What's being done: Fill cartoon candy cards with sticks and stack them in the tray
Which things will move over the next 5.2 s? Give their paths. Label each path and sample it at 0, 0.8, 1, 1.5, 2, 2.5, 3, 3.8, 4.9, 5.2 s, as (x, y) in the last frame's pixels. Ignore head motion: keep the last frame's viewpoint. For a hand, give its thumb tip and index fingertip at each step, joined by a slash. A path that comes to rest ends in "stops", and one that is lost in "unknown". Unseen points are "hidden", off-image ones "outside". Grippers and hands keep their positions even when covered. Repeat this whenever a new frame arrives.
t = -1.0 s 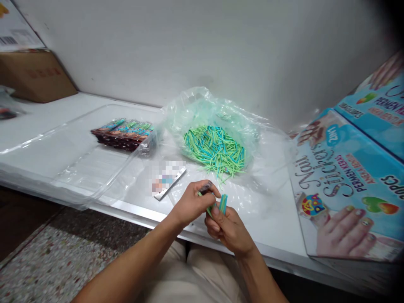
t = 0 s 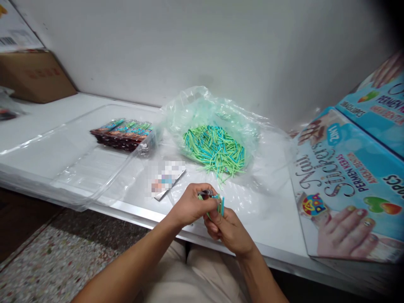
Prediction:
cartoon candy card pouch: (205, 195) (201, 191) (204, 178) (200, 198) (204, 187) (200, 192) (201, 194) (204, 194) (202, 193) (205, 198)
bundle of green and blue sticks: (220, 206) (225, 193) (248, 193) (229, 198) (227, 188) (224, 192) (224, 191) (224, 193) (214, 190) (215, 198)
left hand: (220, 202)/(216, 204) (218, 184)/(216, 187) (223, 177)/(210, 165) (219, 182)/(214, 177) (217, 189)/(213, 196) (215, 194)/(213, 198) (216, 194)/(214, 199) (219, 200)/(212, 203) (213, 195)/(209, 200) (210, 198)/(214, 198)
right hand: (210, 208)/(212, 227) (228, 198)/(226, 200) (241, 195)/(239, 202) (225, 204)/(230, 216) (228, 198)/(233, 205) (224, 199)/(230, 206) (225, 198)/(232, 206) (224, 201)/(231, 208) (233, 196)/(226, 197) (225, 203)/(226, 205)

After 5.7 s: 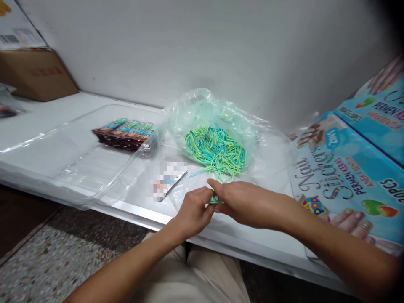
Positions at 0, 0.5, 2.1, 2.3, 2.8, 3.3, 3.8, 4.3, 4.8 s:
cartoon candy card pouch: (210, 201) (188, 180) hidden (141, 130) stops
cartoon candy card pouch: (169, 181) (169, 181) (169, 181) (169, 181) (168, 182) (174, 177) (185, 194) (190, 196) (183, 194)
left hand: (212, 203)/(214, 205) (208, 178)/(212, 177) unknown
right hand: (216, 206)/(211, 189) (197, 182)/(201, 160) (200, 191)/(196, 191) (190, 181)/(189, 180) (183, 170)/(188, 172) (190, 167)/(187, 168) (219, 174)/(217, 179) (203, 170)/(202, 170) (212, 157)/(213, 157)

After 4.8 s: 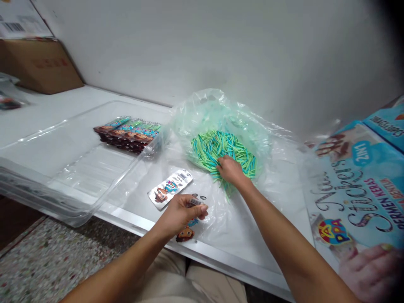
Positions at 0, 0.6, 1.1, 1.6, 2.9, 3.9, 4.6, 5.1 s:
cartoon candy card pouch: (191, 219) (190, 217) (214, 239) stops
bundle of green and blue sticks: (222, 167) (229, 164) (226, 173) (234, 178) (237, 197) (244, 220) (242, 221) (244, 225)
left hand: (209, 206)/(206, 213) (205, 200)/(204, 206) (220, 157)/(227, 160) (212, 165)/(226, 168) (233, 189)/(235, 195) (237, 216)/(236, 218) (234, 216)/(235, 218) (246, 223)/(241, 219)
right hand: (220, 164)/(221, 163) (228, 157)/(228, 157) (222, 173)/(219, 174) unknown

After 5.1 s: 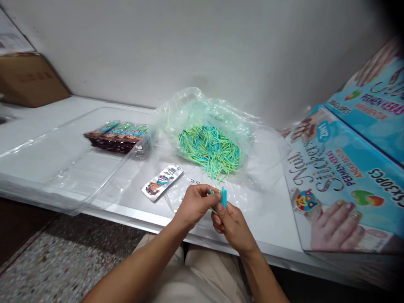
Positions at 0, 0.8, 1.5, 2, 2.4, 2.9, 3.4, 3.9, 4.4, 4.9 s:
cartoon candy card pouch: (182, 202) (182, 202) (182, 202) (182, 202) (182, 202) (182, 202) (182, 202) (182, 202) (192, 207) (190, 211)
bundle of green and blue sticks: (223, 199) (221, 199) (222, 199) (222, 192) (224, 194) (226, 191) (249, 192) (226, 198) (221, 187) (217, 188)
left hand: (223, 196)/(221, 195) (221, 195)/(221, 196) (219, 198)/(222, 198) (225, 195)/(225, 199) (229, 195)/(224, 196) (228, 193)/(226, 197) (234, 174)/(224, 183) (211, 175)/(209, 176) (203, 194)/(197, 200) (208, 200)/(203, 206)
right hand: (217, 203)/(214, 213) (216, 203)/(214, 214) (217, 203)/(217, 212) (225, 199)/(221, 191) (227, 200)/(222, 193) (229, 200)/(224, 191) (249, 198)/(246, 208) (220, 204)/(222, 213) (217, 193)/(214, 197) (216, 196)/(214, 202)

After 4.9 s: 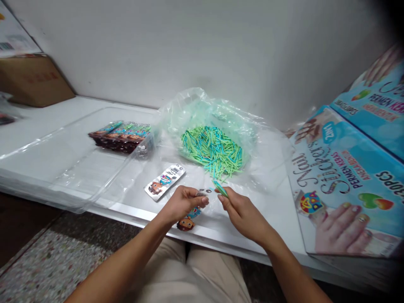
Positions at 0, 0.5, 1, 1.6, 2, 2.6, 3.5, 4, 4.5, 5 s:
cartoon candy card pouch: (193, 211) (198, 195) (203, 202) (193, 203) (178, 184) (175, 189) (118, 122) (137, 130) stops
bundle of green and blue sticks: (220, 189) (217, 194) (213, 202) (202, 190) (192, 181) (189, 180) (133, 117) (144, 127) (145, 130) hidden
left hand: (211, 200)/(205, 206) (206, 199)/(198, 203) (204, 202)/(202, 205) (206, 196)/(207, 199) (198, 190)/(195, 185) (190, 184)/(194, 186) (140, 122)/(136, 121) (140, 126)/(138, 116) (136, 132)/(138, 128) (157, 118)/(157, 117)
right hand: (219, 197)/(217, 203) (218, 201)/(224, 212) (218, 210)/(222, 215) (185, 196)/(184, 173) (198, 173)/(191, 172) (196, 171)/(190, 170) (204, 163)/(205, 154) (215, 174)/(214, 173) (210, 177)/(208, 178) (216, 183)/(215, 189)

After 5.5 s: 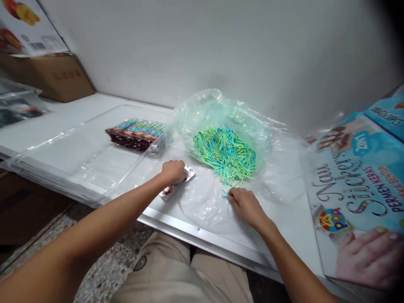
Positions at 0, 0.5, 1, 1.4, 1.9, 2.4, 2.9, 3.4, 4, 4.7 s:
cartoon candy card pouch: (176, 183) (176, 179) (172, 174) (183, 192) (185, 195) stops
bundle of green and blue sticks: hidden (230, 183) (223, 173) (232, 174) (237, 179) (234, 194) (243, 192) (231, 190) (235, 200) (235, 205)
left hand: (190, 173)/(183, 171) (180, 168)/(177, 167) (183, 160)/(177, 157) (203, 170)/(200, 160) (208, 159)/(219, 156) (200, 167)/(207, 172) (201, 172)/(209, 175) (226, 189)/(229, 192) (225, 199)/(223, 200) (232, 203)/(234, 199)
right hand: (232, 195)/(231, 198) (233, 189)/(234, 191) (226, 176)/(228, 177) (235, 173)/(233, 175) (241, 167)/(235, 173) (237, 199)/(237, 201) (239, 178)/(237, 184) (226, 194)/(222, 200) (228, 203)/(226, 214) (228, 207)/(229, 220)

